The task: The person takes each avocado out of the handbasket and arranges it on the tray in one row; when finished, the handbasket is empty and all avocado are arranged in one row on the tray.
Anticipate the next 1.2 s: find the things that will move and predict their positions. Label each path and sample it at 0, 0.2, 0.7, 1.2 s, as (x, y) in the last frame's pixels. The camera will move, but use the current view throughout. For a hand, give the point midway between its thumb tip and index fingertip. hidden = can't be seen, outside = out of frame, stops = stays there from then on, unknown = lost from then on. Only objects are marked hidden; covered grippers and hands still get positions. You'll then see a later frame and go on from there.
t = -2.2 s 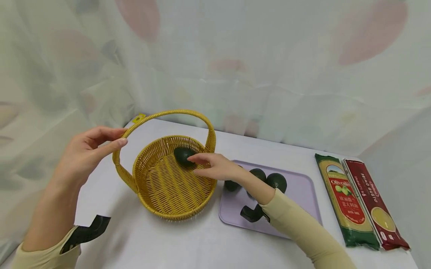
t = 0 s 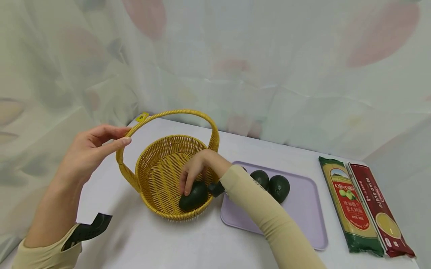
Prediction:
dark green avocado: (194, 197) (194, 197) (192, 197) (193, 185)

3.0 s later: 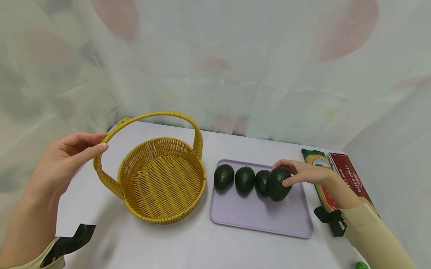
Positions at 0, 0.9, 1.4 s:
dark green avocado: (279, 184) (287, 188) (286, 188)
right hand: (274, 178) (283, 181) (283, 179)

